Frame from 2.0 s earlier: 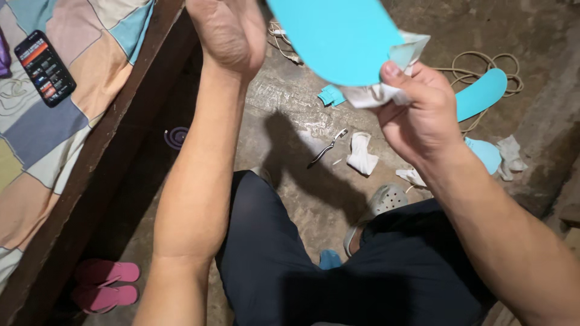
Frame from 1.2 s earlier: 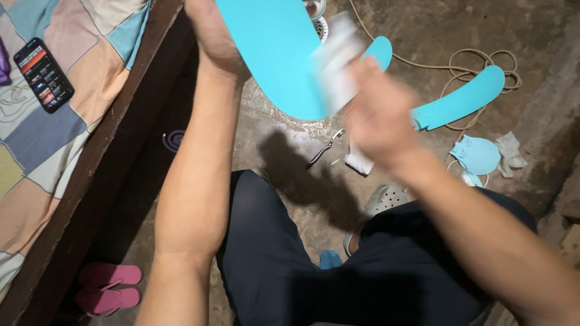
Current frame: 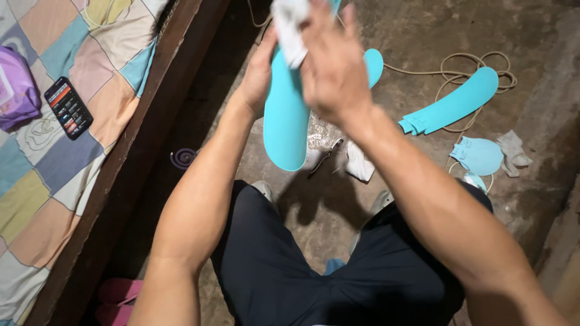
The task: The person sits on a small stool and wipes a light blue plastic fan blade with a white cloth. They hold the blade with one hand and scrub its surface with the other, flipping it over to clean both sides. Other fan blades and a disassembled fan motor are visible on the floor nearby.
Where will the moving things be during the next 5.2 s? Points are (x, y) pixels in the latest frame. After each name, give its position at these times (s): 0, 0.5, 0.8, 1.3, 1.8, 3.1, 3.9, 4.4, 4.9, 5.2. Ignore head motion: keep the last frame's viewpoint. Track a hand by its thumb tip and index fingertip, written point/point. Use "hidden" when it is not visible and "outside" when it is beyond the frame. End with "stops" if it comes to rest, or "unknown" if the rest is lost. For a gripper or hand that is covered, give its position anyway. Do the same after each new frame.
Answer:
light blue fan blade: (290, 86) (298, 87) (297, 89) (313, 117) (334, 145) (288, 127) (328, 142) (315, 150) (301, 120) (296, 137)
thin white wipe: (290, 27) (311, 13) (320, 9) (319, 81) (335, 111) (297, 153) (324, 93) (305, 117) (298, 145) (297, 119)
left hand: (270, 19)/(309, 21) (288, 28)/(321, 61) (294, 28)/(319, 58) (285, 86)/(325, 84) (304, 111)/(338, 106) (269, 126)/(304, 122) (306, 117)/(333, 106) (290, 125)/(318, 115) (276, 121)/(315, 114) (275, 121)/(309, 109)
right hand: (304, 55)/(300, 23) (317, 47)/(311, 20) (332, 41)/(323, 16) (330, 104)/(326, 85) (317, 160)/(330, 129) (287, 191)/(293, 161) (311, 135)/(306, 111) (300, 152)/(301, 129) (294, 174)/(293, 151) (295, 155)/(293, 134)

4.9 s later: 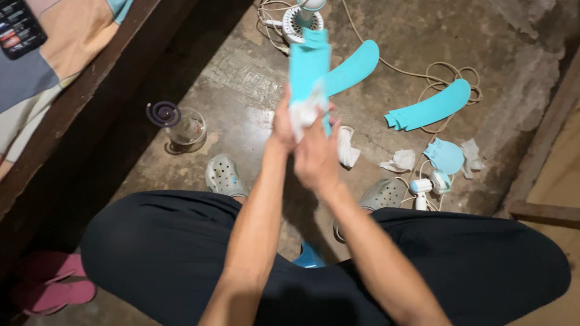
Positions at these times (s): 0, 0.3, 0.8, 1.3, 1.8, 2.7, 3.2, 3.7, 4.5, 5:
light blue fan blade: (309, 89) (303, 104) (314, 109) (279, 73) (270, 83) (347, 114) (318, 108) (311, 121) (321, 104) (322, 105)
thin white wipe: (306, 110) (312, 83) (331, 52) (313, 117) (338, 119) (420, 187) (434, 190) stops
thick white cloth: (347, 148) (347, 148) (347, 148) (347, 148) (347, 148) (347, 148) (347, 148) (350, 143) (404, 102) (391, 102)
left hand: (285, 85)/(323, 86) (286, 83)/(320, 78) (288, 80)/(321, 72) (243, 63)/(291, 55) (234, 68)/(277, 58) (334, 90)/(358, 100) (299, 86)/(328, 97) (289, 98)/(321, 104) (293, 80)/(335, 78) (291, 76)/(343, 79)
right hand: (300, 138)/(303, 115) (306, 118)/(308, 97) (318, 94)/(318, 71) (313, 144)/(310, 120) (339, 129)/(335, 129) (427, 196)/(425, 195) (410, 177)/(420, 168) (345, 155)/(353, 153) (424, 91)/(414, 88) (409, 91)/(407, 75)

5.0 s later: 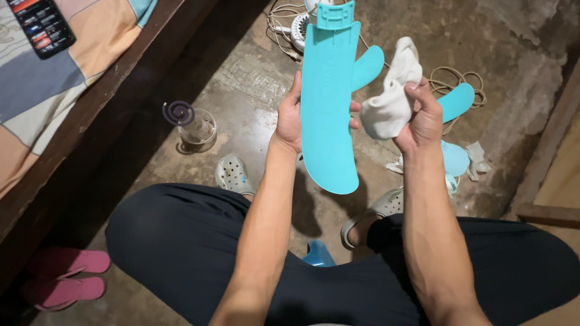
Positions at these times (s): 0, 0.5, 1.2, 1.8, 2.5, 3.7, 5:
light blue fan blade: (327, 100) (331, 99) (345, 117) (343, 123) (323, 114) (346, 129) (360, 113)
thick white cloth: (393, 93) (375, 89) (369, 139) (373, 124) (374, 105) (382, 97) (386, 96)
left hand: (297, 72)/(346, 73) (304, 69)/(352, 83) (322, 84)/(364, 103) (330, 89)/(364, 111) (303, 79)/(340, 90) (332, 92)/(367, 108) (320, 78)/(332, 90)
right hand: (410, 85)/(408, 70) (377, 105)/(363, 91) (364, 110)/(364, 91) (374, 95)/(377, 98) (381, 99)/(377, 92) (377, 89)/(361, 106) (377, 86)/(367, 90)

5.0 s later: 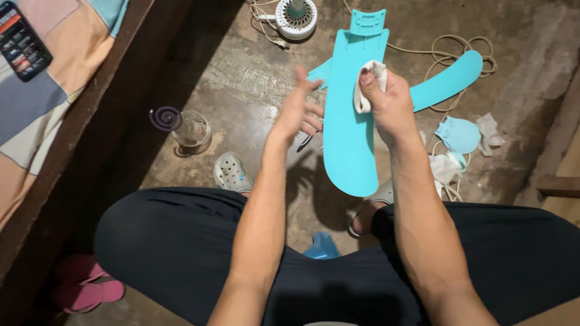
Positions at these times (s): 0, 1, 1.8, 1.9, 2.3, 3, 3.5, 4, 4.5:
light blue fan blade: (349, 104) (273, 105) (300, 116) (272, 112) (274, 84) (309, 123) (262, 102) (313, 119) (283, 82)
thick white cloth: (368, 86) (321, 135) (315, 128) (312, 140) (332, 147) (327, 126) (315, 179) (322, 136) (363, 101)
left hand: (306, 72)/(321, 82) (256, 62)/(235, 63) (292, 72)/(268, 70) (259, 63)/(235, 64) (223, 49)/(264, 44) (266, 67)/(321, 69) (207, 47)/(270, 49) (269, 60)/(324, 70) (206, 81)/(240, 40)
right hand: (363, 75)/(354, 79) (318, 139)/(316, 137) (315, 134)/(312, 133) (310, 142)/(308, 141) (326, 134)/(317, 140) (320, 119)/(313, 134) (307, 173)/(305, 171) (314, 136)/(310, 133) (367, 86)/(356, 86)

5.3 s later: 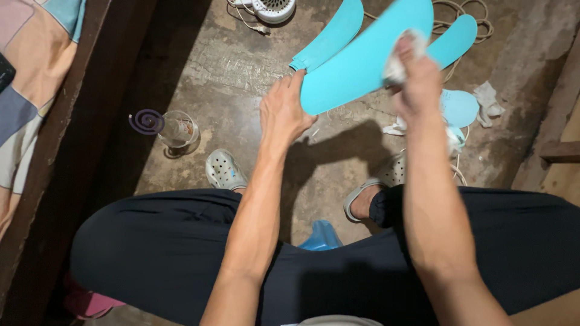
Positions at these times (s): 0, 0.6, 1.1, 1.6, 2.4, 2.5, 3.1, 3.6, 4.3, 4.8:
light blue fan blade: (358, 65) (362, 64) (353, 63) (360, 59) (330, 58) (344, 57) (326, 91) (322, 93) (326, 88) (314, 62)
thick white cloth: (404, 57) (395, 63) (371, 73) (350, 83) (315, 94) (338, 73) (361, 52) (359, 60) (390, 60) (340, 65)
left hand: (312, 108)/(303, 72) (316, 108)/(310, 78) (306, 108)/(298, 81) (309, 105)/(304, 73) (290, 100)/(282, 71) (293, 105)/(288, 75) (287, 111)/(282, 87) (279, 113)/(277, 88) (289, 114)/(280, 91) (283, 95)/(323, 102)
right hand: (401, 46)/(392, 48) (396, 44)/(392, 42) (366, 65)/(361, 58) (357, 63)/(355, 60) (315, 89)/(351, 52) (336, 64)/(390, 33) (369, 38)/(386, 31) (362, 47)/(387, 34) (411, 35)/(391, 35) (359, 48)/(349, 31)

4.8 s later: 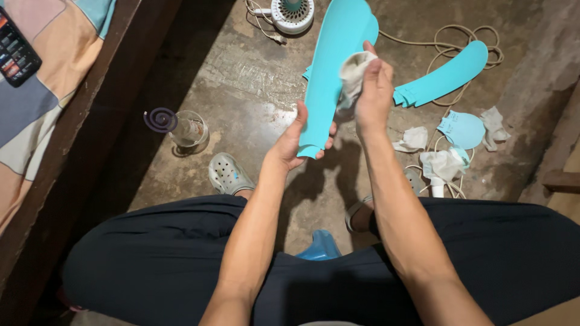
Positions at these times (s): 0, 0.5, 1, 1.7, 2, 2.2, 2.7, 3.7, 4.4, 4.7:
light blue fan blade: (330, 72) (288, 50) (286, 54) (306, 74) (290, 57) (300, 70) (306, 69) (310, 60) (303, 63) (302, 74)
thick white cloth: (354, 77) (285, 105) (286, 114) (330, 43) (287, 116) (324, 38) (333, 54) (288, 115) (287, 124) (333, 32)
left hand: (297, 102)/(335, 112) (255, 90)/(300, 87) (258, 92)/(291, 90) (278, 94)/(308, 104) (256, 91)/(287, 89) (267, 91)/(305, 96) (273, 92)/(307, 93) (266, 94)/(292, 92) (263, 92)/(292, 97) (265, 92)/(299, 100)
right hand: (376, 62)/(366, 45) (297, 115)/(298, 100) (281, 149)/(279, 111) (304, 90)/(308, 51) (290, 155)/(282, 114) (318, 82)/(316, 46) (317, 101)/(310, 65) (285, 165)/(279, 122) (289, 164)/(283, 123) (320, 72)/(320, 39)

